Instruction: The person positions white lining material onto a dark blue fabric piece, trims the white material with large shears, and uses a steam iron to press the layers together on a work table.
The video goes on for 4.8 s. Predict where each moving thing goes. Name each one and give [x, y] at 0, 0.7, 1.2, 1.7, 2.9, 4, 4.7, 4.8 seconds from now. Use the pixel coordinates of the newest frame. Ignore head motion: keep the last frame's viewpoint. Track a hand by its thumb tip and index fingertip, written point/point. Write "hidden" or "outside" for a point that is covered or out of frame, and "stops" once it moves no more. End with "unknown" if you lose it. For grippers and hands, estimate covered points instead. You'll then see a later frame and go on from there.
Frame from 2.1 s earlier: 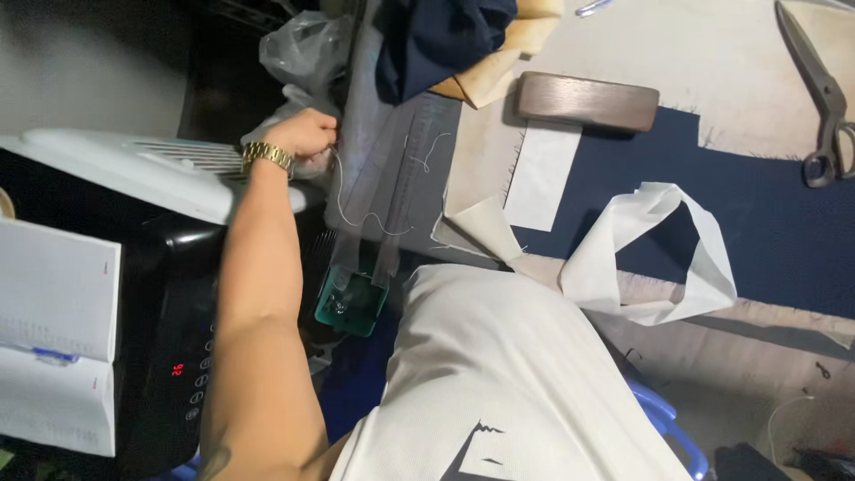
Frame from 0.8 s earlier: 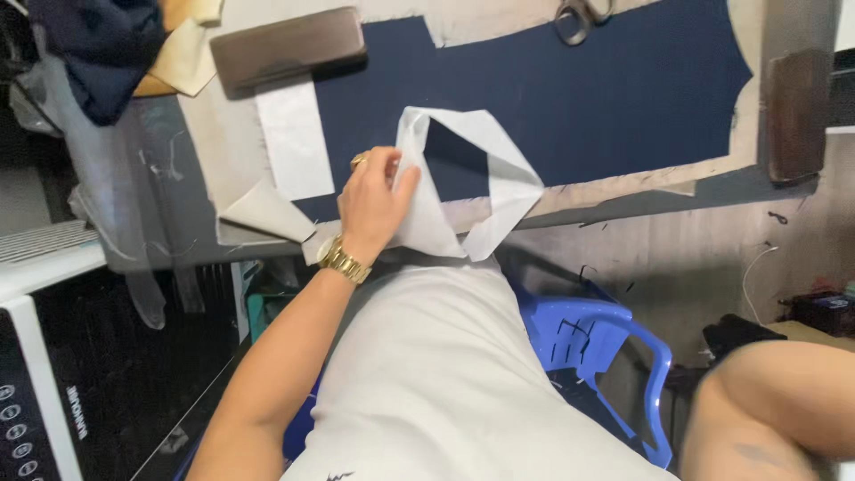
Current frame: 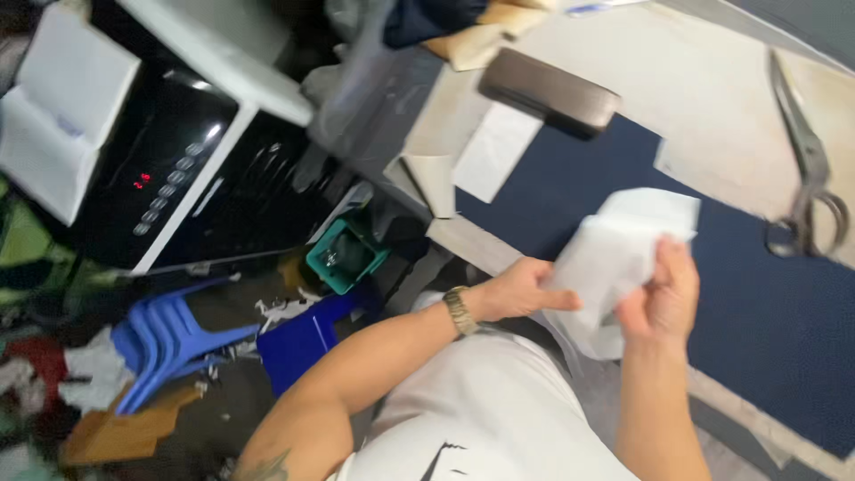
long white lining strip: [617, 261] [565, 149] [528, 185] [540, 199] [509, 186] [476, 174] [476, 152] [475, 150]
left hand: [593, 308]/[565, 301] [484, 86]/[502, 68] [439, 125]/[424, 150] [551, 197]/[553, 127] [530, 264]/[538, 245] [472, 126]/[453, 115] [445, 207]/[445, 191] [411, 229]/[406, 211]
right hand: [662, 244]/[663, 234] [551, 255]/[549, 243] [560, 195]/[577, 181] [559, 178]/[574, 167] [583, 345]/[605, 343] [521, 241]/[530, 218] [655, 271]/[678, 270] [657, 271]/[678, 272]

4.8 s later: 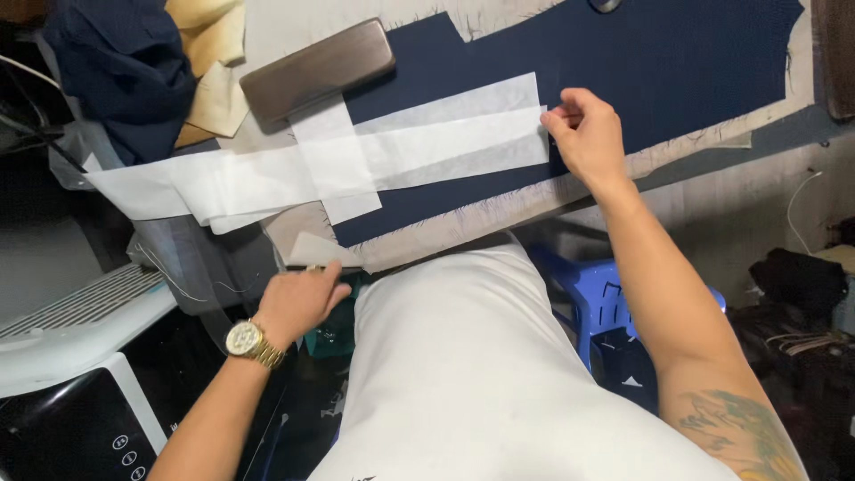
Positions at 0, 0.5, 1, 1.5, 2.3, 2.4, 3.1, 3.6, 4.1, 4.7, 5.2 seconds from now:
long white lining strip: [321, 163] [323, 156] [327, 153] [389, 139] [339, 152] [341, 152] [362, 134] [349, 136] [377, 113] [323, 273] [336, 264]
left hand: [350, 289]/[330, 280] [366, 256]/[357, 249] [470, 137]/[461, 101] [399, 136]/[394, 144] [473, 136]/[466, 141] [466, 151]/[452, 149] [373, 143]/[354, 149] [371, 140]/[365, 96] [304, 153]/[291, 161] [304, 301]/[295, 323] [306, 294]/[309, 304]
right hand: [544, 115]/[557, 98] [526, 127]/[526, 107] [526, 120]/[537, 108] [570, 100]/[575, 65] [623, 115]/[630, 86] [613, 105]/[625, 74] [517, 85]/[546, 47] [518, 91]/[530, 67] [622, 13]/outside [414, 127]/[418, 102] [429, 128]/[433, 106]

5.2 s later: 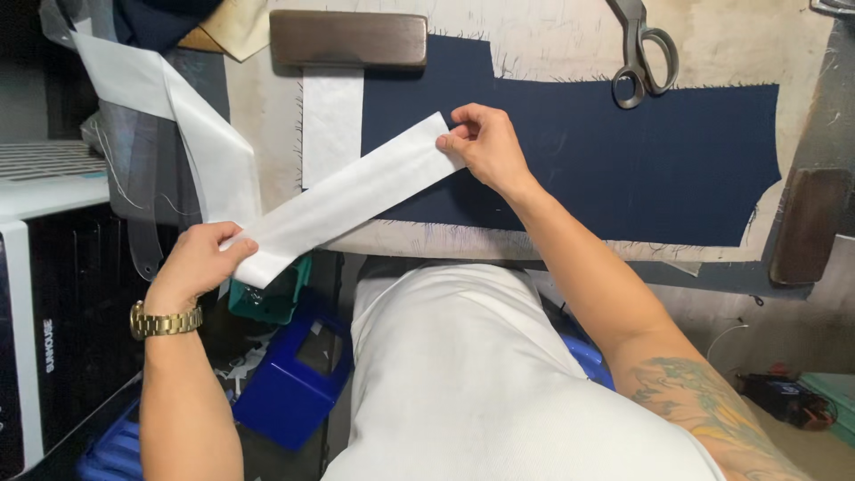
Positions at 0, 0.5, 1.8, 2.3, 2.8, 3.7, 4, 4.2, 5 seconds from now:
long white lining strip: [294, 227] [281, 128] [369, 173] [277, 123] [341, 63] [332, 62] [333, 58] [331, 68] [317, 59]
brown rectangular fabric weight: [349, 40] [365, 35] hidden [350, 172] [350, 172] [350, 172] [350, 172] [349, 167] [489, 101]
large metal shears: [635, 33] [635, 33] [635, 33] [635, 33] [635, 33] [635, 33] [635, 33] [635, 33] [637, 5]
left hand: [252, 244]/[251, 255] [353, 78]/[363, 3] [316, 183]/[307, 186] [173, 88]/[169, 92] [281, 53]/[250, 58] [278, 45]/[245, 50] [281, 43]/[265, 43] [283, 45]/[266, 39] [274, 44]/[263, 34]
right hand: [436, 142]/[448, 124] [402, 229]/[409, 206] [538, 150]/[577, 112] [474, 163]/[490, 152] [516, 97]/[528, 94] [514, 93]/[528, 89] [520, 94]/[544, 75] [358, 190]/[372, 150] [634, 96]/[638, 71]

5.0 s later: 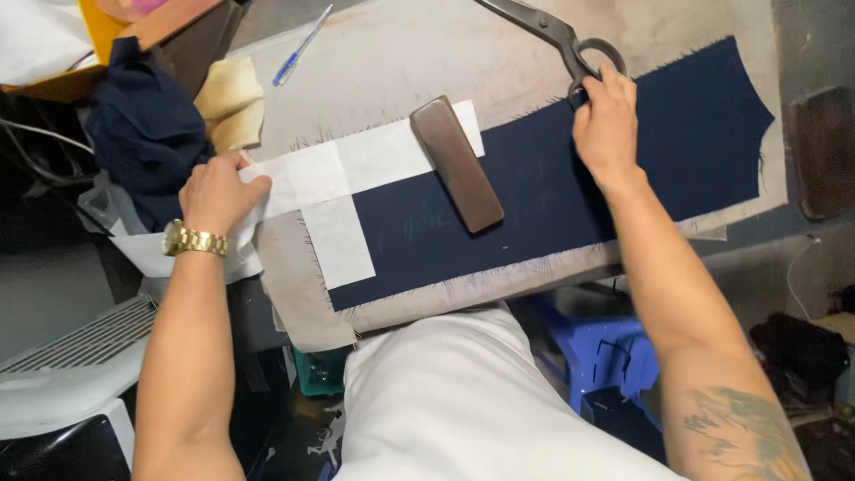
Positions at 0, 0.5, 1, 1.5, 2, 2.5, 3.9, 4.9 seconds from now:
long white lining strip: [301, 176] [291, 172] [291, 172] [291, 172] [291, 172] [232, 200] [159, 272] hidden
brown rectangular fabric weight: [457, 164] [457, 164] [457, 164] [457, 164] [457, 164] [457, 164] [457, 164] [447, 147]
large metal shears: [558, 33] [546, 106] [368, 278] [356, 242] [350, 230] [494, 78] [508, 9] [508, 9]
left hand: [262, 184]/[251, 177] [288, 202]/[287, 190] [280, 207]/[284, 191] [279, 205]/[283, 190] [280, 206]/[282, 192] [240, 242]/[185, 224] [180, 229]/[174, 233] unknown
right hand: [590, 104]/[585, 81] [541, 154]/[573, 111] [384, 321]/[391, 340] [359, 288]/[364, 289] [347, 276]/[354, 283] [484, 141]/[502, 146] [253, 222]/[249, 196] [424, 147]/[426, 134]

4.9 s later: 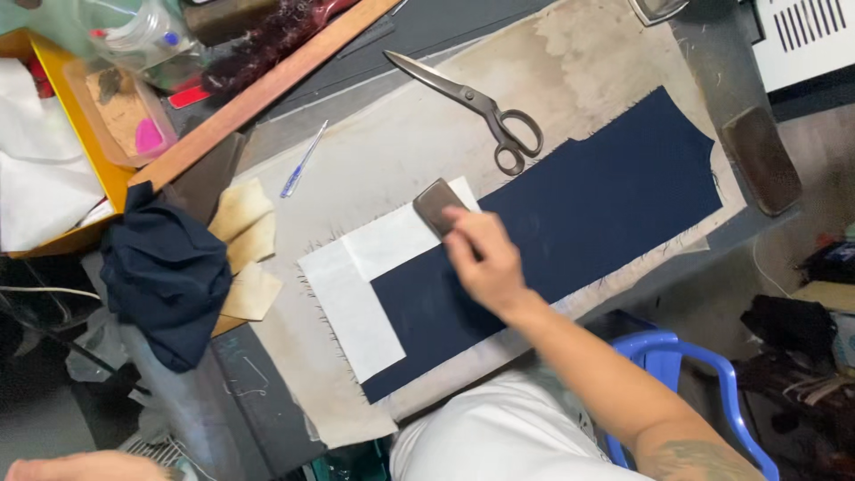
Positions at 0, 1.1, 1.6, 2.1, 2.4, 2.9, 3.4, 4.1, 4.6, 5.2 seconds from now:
brown rectangular fabric weight: [457, 230] [396, 285] stops
large metal shears: [481, 107] [570, 172] [568, 178] [549, 178] [550, 178] [555, 177] [520, 248] [501, 252] [561, 227] [536, 267]
small white lining scrap: hidden hidden hidden hidden hidden hidden hidden [452, 183] [467, 174] [480, 471]
right hand: [446, 239]/[446, 227] [620, 184]/[608, 190] [625, 181]/[589, 189] [603, 183]/[582, 181] [601, 182]/[583, 180] [615, 182]/[582, 182] [551, 289]/[538, 284] [520, 301]/[517, 294] [584, 272]/[572, 270] [553, 309]/[547, 308]

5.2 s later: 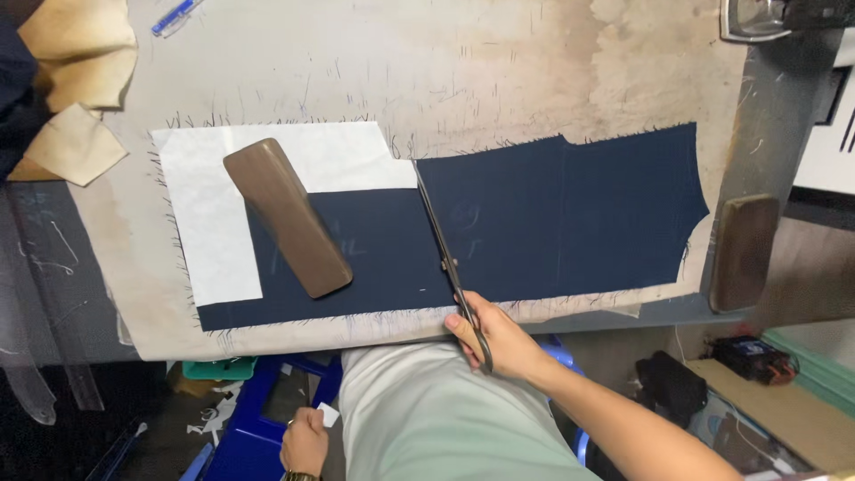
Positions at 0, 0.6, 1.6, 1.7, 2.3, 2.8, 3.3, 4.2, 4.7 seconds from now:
brown rectangular fabric weight: [287, 216] [287, 216] [287, 216] [287, 216] [102, 244] [80, 293] stops
large metal shears: [449, 265] [562, 229] outside outside outside outside outside [532, 22] hidden
small white lining scrap: [327, 416] [308, 387] hidden hidden hidden hidden hidden hidden hidden
left hand: [313, 420]/[314, 415] [296, 393]/[294, 381] [389, 327]/[395, 320] [332, 309]/[324, 301] [155, 274]/[95, 254] [145, 327]/[107, 315] [216, 285]/[207, 268] [199, 244]/[195, 225] [204, 250]/[192, 200]
right hand: [443, 317]/[444, 309] [518, 274]/[528, 264] [459, 86]/[456, 80] [521, 169]/[522, 172] [641, 136]/[640, 130] outside outside [244, 188]/[288, 155] [223, 224]/[268, 206]

